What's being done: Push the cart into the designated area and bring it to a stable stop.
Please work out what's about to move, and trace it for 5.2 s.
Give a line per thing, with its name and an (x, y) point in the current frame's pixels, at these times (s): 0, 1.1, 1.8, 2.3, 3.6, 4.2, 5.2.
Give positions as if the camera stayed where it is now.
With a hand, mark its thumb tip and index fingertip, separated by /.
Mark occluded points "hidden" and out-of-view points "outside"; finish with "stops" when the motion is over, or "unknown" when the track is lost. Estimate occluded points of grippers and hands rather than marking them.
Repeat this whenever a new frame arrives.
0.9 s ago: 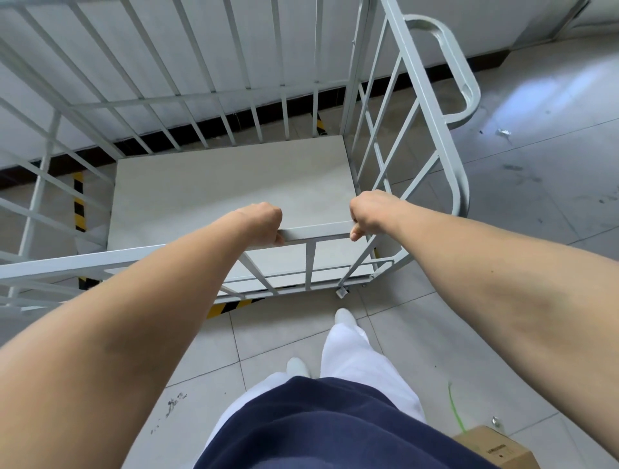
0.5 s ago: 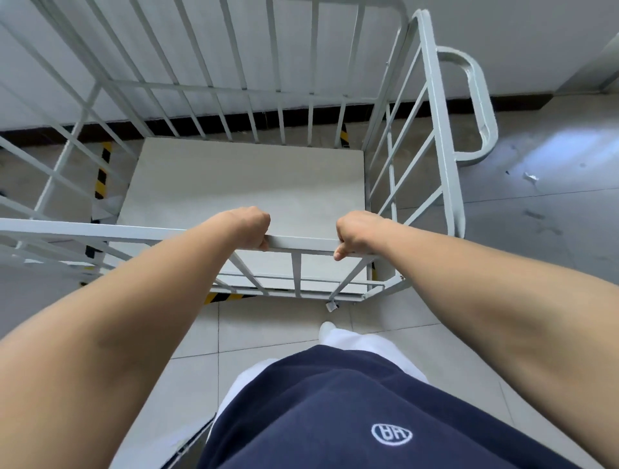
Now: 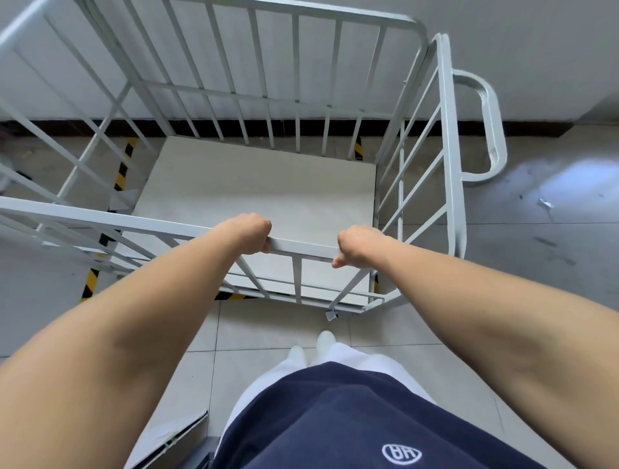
white metal cage cart: (253, 193) (327, 198) (382, 161) (434, 152) (426, 149) (426, 153) (421, 137)
left hand: (265, 244)/(256, 241) (352, 249)/(343, 248) (443, 197)/(419, 191) (484, 205)/(460, 210) (454, 206)/(447, 214) (455, 206)/(445, 214) (457, 194)/(436, 215)
right hand: (332, 260)/(349, 254) (402, 245)/(418, 236) (466, 176)/(453, 162) (515, 166)/(493, 153) (497, 162)/(490, 157) (497, 163)/(487, 158) (482, 116)/(485, 84)

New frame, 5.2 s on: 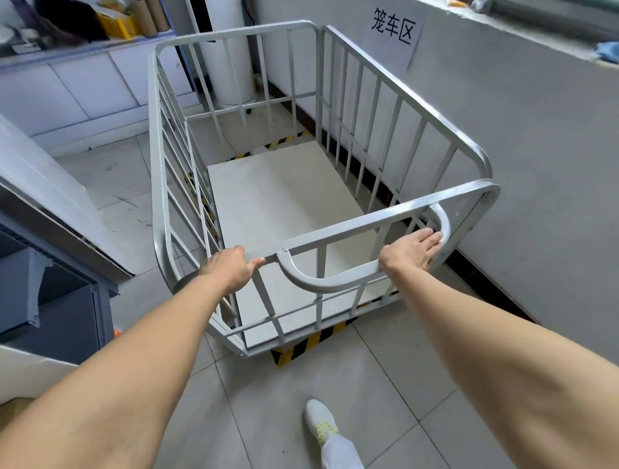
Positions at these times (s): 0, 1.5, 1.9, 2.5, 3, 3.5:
white metal cage cart: (290, 191) (336, 160) (346, 161) (340, 165) stops
left hand: (260, 256)/(239, 257) (342, 213)/(316, 220) (352, 210)/(324, 217) (339, 217)/(318, 222) (322, 224)/(320, 222) (315, 227)/(314, 224)
right hand: (394, 251)/(436, 233) (455, 197)/(498, 182) (465, 193)/(505, 178) (466, 192)/(496, 179) (443, 186)/(453, 203) (440, 187)/(448, 206)

